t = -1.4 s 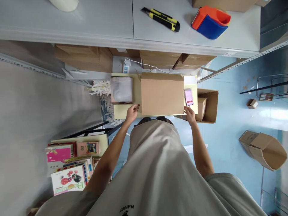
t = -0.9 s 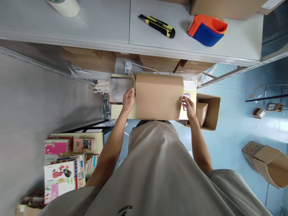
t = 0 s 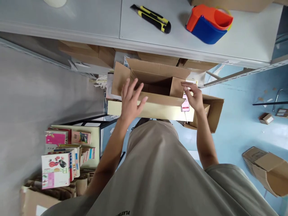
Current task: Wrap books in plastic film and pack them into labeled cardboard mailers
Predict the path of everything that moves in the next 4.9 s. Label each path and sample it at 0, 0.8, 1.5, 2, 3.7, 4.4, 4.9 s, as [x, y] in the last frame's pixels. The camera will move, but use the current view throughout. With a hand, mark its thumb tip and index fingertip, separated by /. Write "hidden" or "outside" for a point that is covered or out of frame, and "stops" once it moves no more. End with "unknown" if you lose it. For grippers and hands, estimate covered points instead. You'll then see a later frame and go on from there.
brown cardboard mailer box: [152, 84] [156, 90] [153, 90] [155, 101] stops
plastic-wrapped book: [111, 87] [111, 87] [111, 87] [111, 87] [58, 62] [153, 97] [155, 98]
left hand: [146, 99]/[143, 87] [150, 112]/[149, 106] [149, 107]/[150, 104] [101, 89]/[100, 86] [50, 62]/[86, 36] [146, 92]/[150, 91] [146, 94]/[150, 91]
right hand: [184, 87]/[180, 85] [189, 91]/[192, 78] [190, 97]/[190, 94] [130, 98]/[131, 86] [125, 82]/[132, 74] [157, 94]/[154, 89] [159, 96]/[156, 91]

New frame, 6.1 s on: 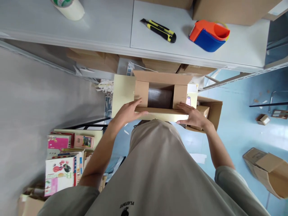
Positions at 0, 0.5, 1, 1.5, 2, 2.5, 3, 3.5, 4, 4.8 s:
brown cardboard mailer box: [161, 95] [161, 91] [161, 92] [160, 95] [160, 95] [159, 95] [161, 95] [160, 94] [160, 94] [148, 92]
orange and blue tape dispenser: [209, 36] [209, 36] [209, 36] [209, 36] [209, 36] [209, 36] [209, 36] [206, 36] [183, 58] [141, 100]
left hand: [147, 113]/[144, 98] [150, 99]/[137, 68] [149, 98]/[142, 71] [144, 97]/[143, 93] [143, 92]/[139, 89] [141, 90]/[136, 88] [142, 89]/[138, 87] [194, 49]/[193, 49] [178, 87]/[177, 85] [114, 85]/[130, 90]
right hand: [176, 121]/[175, 106] [179, 99]/[192, 78] [179, 97]/[193, 77] [182, 98]/[183, 97] [182, 95]/[183, 95] [182, 95]/[183, 97] [184, 95]/[183, 95] [200, 37]/[206, 32] unknown

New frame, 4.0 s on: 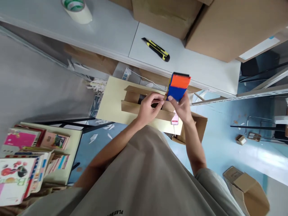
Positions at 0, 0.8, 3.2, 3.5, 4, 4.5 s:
brown cardboard mailer box: [146, 102] [137, 99] [146, 106] [150, 106] stops
orange and blue tape dispenser: [174, 77] [131, 107] [118, 97] [131, 99] [150, 105] [156, 105]
left hand: [164, 101]/[164, 99] [104, 88]/[120, 95] [135, 98]/[134, 97] [135, 106]/[135, 100] [133, 104]/[131, 96] [130, 96]/[128, 97]

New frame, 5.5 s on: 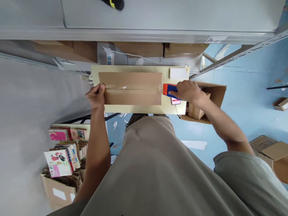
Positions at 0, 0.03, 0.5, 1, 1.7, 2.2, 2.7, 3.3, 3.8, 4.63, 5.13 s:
brown cardboard mailer box: [131, 89] [131, 89] [130, 88] [130, 88] [133, 88] [134, 89] [131, 93] [135, 96] [126, 92] [128, 92] [128, 92]
orange and blue tape dispenser: [173, 91] [171, 90] [178, 85] outside [174, 1] stops
left hand: [102, 86]/[101, 83] [102, 86]/[101, 83] [122, 83]/[102, 70] [190, 44]/outside [107, 88]/[108, 89] [108, 88]/[106, 96] [100, 99]/[105, 95] [108, 109]/[109, 102] [146, 89]/[148, 82] [168, 76]/[169, 75] [168, 77]/[170, 77]
right hand: [170, 92]/[178, 91] [170, 92]/[177, 92] [176, 88]/[184, 90] outside [146, 91]/[158, 79] unknown

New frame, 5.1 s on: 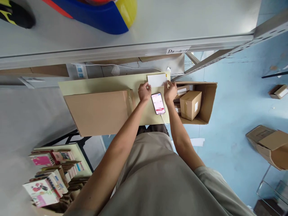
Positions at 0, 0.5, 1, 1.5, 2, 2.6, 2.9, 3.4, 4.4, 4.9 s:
white label with yellow mark: [158, 80] [150, 79] [143, 81] [142, 82] [124, 98] [124, 133] [113, 139] [64, 153] [21, 166] [1, 167]
left hand: [149, 86]/[151, 84] [146, 74]/[145, 79] [137, 71]/[134, 78] [136, 73]/[134, 77] [118, 108]/[120, 103] [119, 144]/[121, 137] [110, 149]/[111, 145] [64, 164]/[72, 158] [41, 167]/[49, 163] unknown
right hand: [166, 82]/[165, 81] [152, 80]/[150, 83] [148, 74]/[149, 83] [146, 74]/[149, 82] [142, 73]/[146, 84] [129, 130]/[140, 126] [117, 136]/[134, 131] [70, 148]/[94, 139] [34, 166]/[45, 165] [7, 168]/[41, 159]

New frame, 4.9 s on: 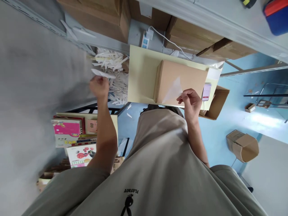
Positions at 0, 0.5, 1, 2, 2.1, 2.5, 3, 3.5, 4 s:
white label with yellow mark: [173, 91] [177, 91] [190, 87] [192, 91] [187, 94] [185, 88] [179, 87] stops
right hand: [183, 92]/[181, 97] [187, 90]/[185, 95] [181, 96]/[179, 97] [204, 95]/[201, 98] [200, 100]/[199, 103] [197, 88]/[194, 93] [189, 90]/[186, 91] [188, 91]/[186, 92] [182, 88]/[179, 89]

